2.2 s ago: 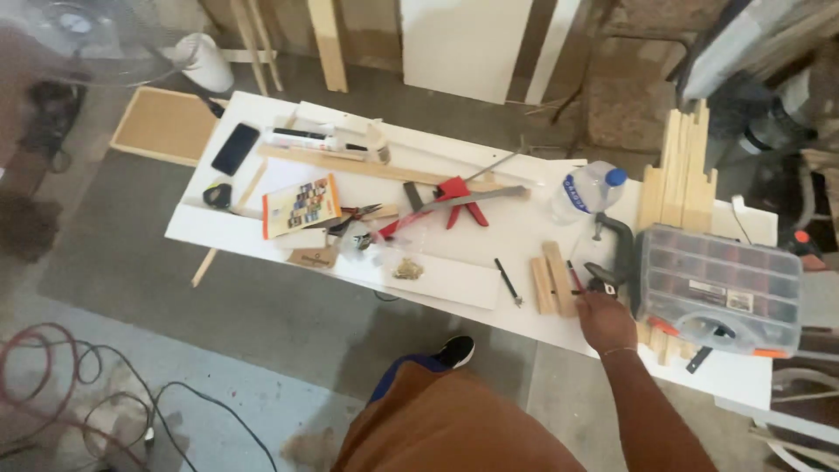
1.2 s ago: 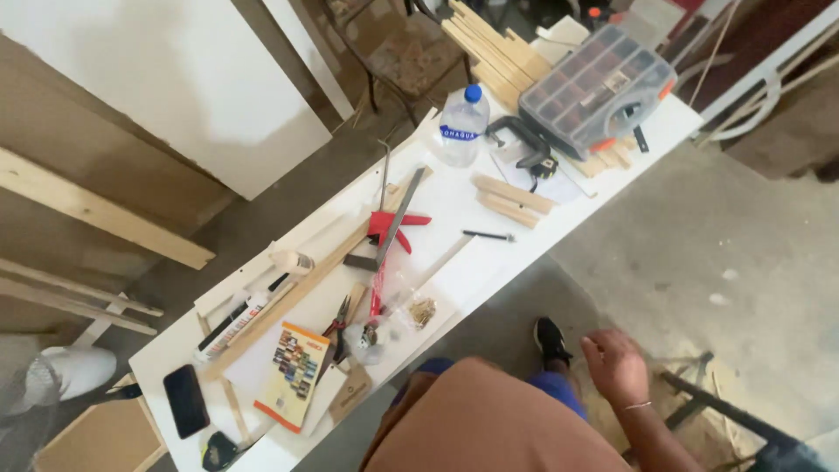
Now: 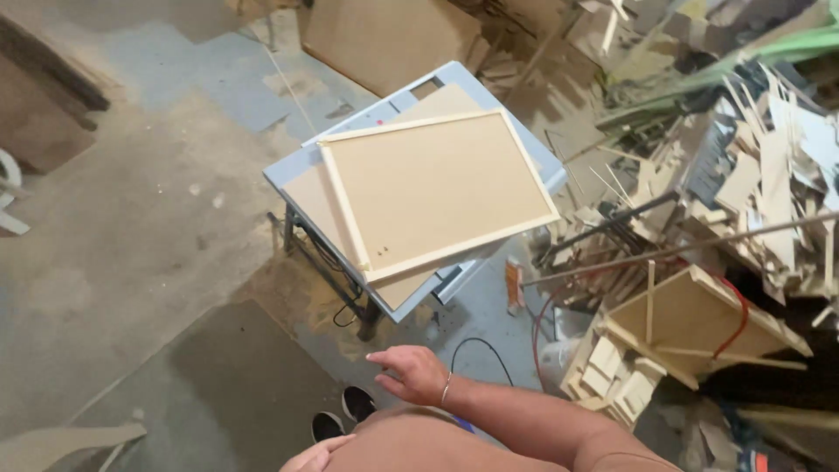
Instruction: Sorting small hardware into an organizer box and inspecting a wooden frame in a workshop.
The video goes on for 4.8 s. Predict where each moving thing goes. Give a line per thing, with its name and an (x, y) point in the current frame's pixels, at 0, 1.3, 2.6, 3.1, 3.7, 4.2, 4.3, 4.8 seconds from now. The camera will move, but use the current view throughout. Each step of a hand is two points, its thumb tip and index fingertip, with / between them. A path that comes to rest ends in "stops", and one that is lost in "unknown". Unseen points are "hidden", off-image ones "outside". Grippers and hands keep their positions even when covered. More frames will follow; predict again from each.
wooden frame with backing panel: (437, 194) (443, 145) (392, 167) (391, 166) (390, 170) (391, 176) stops
left hand: (327, 446)/(354, 436) (376, 279)/(364, 277) (355, 267)/(358, 268) (359, 267)/(358, 268) (360, 270)/(361, 272) (346, 272)/(359, 272) (351, 272)/(361, 273) (357, 270)/(360, 270)
right hand: (377, 379)/(366, 359) (393, 231)/(392, 230) (376, 258)/(373, 256) (374, 270)/(370, 269) (376, 272)/(375, 271) stops

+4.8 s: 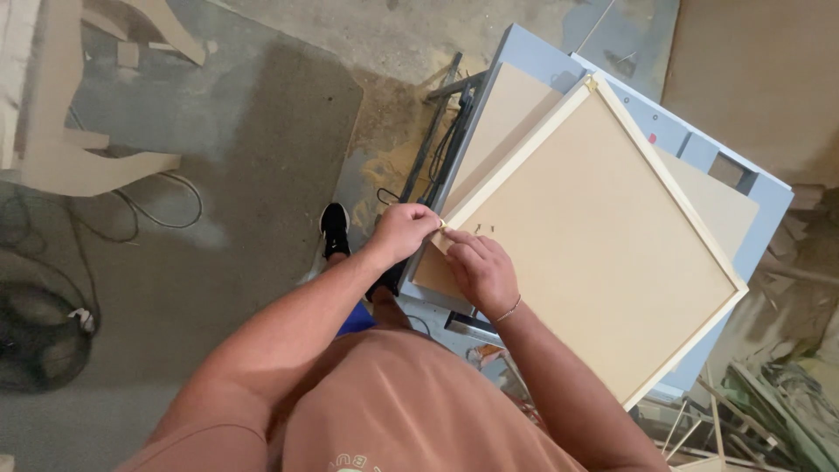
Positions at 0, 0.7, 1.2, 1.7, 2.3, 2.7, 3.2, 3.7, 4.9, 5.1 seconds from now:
wooden frame with backing panel: (590, 244) (590, 236) (590, 234) (593, 233) (597, 234) (605, 238) (609, 242) (614, 243) (619, 253) (618, 252)
right hand: (448, 252)/(450, 255) (448, 251)/(450, 255) (449, 252)/(451, 254) (449, 253)/(450, 255) (449, 254)/(450, 256) (506, 239)/(507, 239) (475, 228)/(496, 229) (536, 230)/(544, 235) (480, 283)/(496, 280) (482, 284)/(498, 280)

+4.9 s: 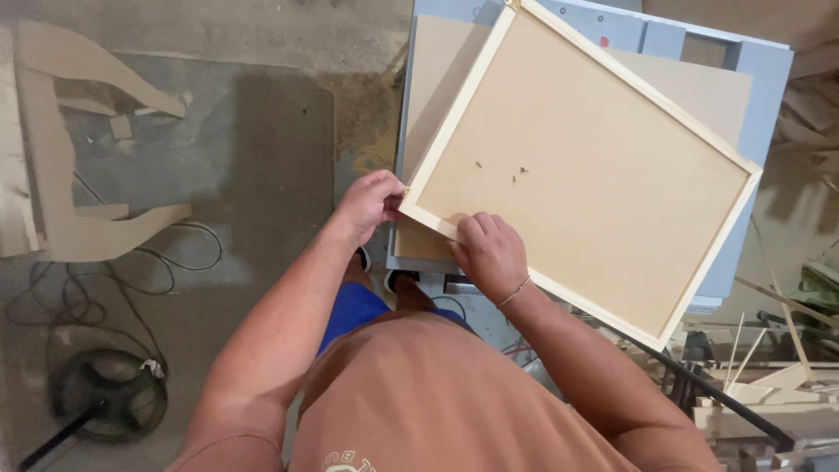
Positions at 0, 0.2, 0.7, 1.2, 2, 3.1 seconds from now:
small screw: (478, 164) (478, 164) (478, 164) (478, 164) (497, 157) (435, 188)
right hand: (453, 242)/(466, 234) (454, 242)/(467, 234) (453, 243)/(468, 233) (453, 244)/(468, 233) (497, 167)/(497, 157) (425, 193)/(436, 195)

